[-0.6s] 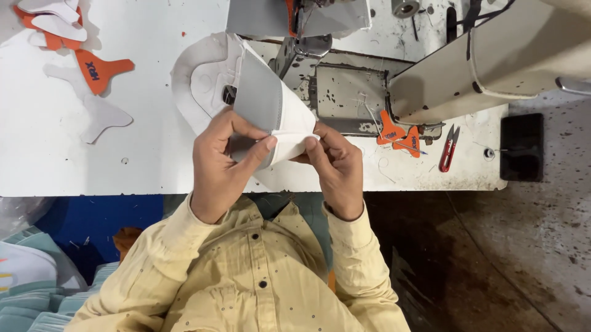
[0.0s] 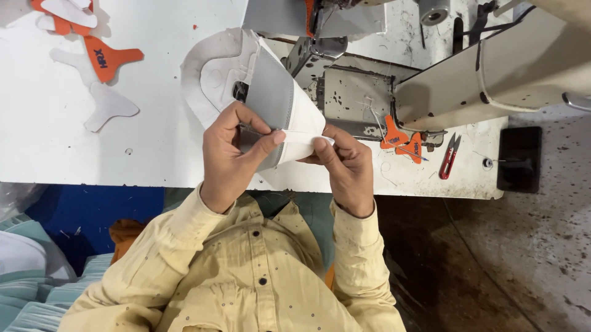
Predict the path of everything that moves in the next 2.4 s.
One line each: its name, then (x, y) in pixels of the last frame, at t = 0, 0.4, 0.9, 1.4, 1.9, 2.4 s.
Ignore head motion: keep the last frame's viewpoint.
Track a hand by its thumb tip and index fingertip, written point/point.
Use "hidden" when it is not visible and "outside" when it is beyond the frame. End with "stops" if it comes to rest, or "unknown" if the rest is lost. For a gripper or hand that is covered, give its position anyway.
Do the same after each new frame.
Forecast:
orange HRX heel patch: (106, 58) (106, 58) (106, 56) (132, 96) (282, 129) (280, 126)
left hand: (280, 135)/(262, 132) (282, 133)/(257, 140) (104, 55)/(71, 52) (121, 98)/(96, 72) (277, 131)/(274, 118) (276, 126)/(274, 115)
right hand: (318, 140)/(306, 130) (314, 143)/(308, 131) (305, 134)/(307, 129) (311, 128)/(311, 124) (308, 126)/(308, 122) (306, 128)/(307, 118)

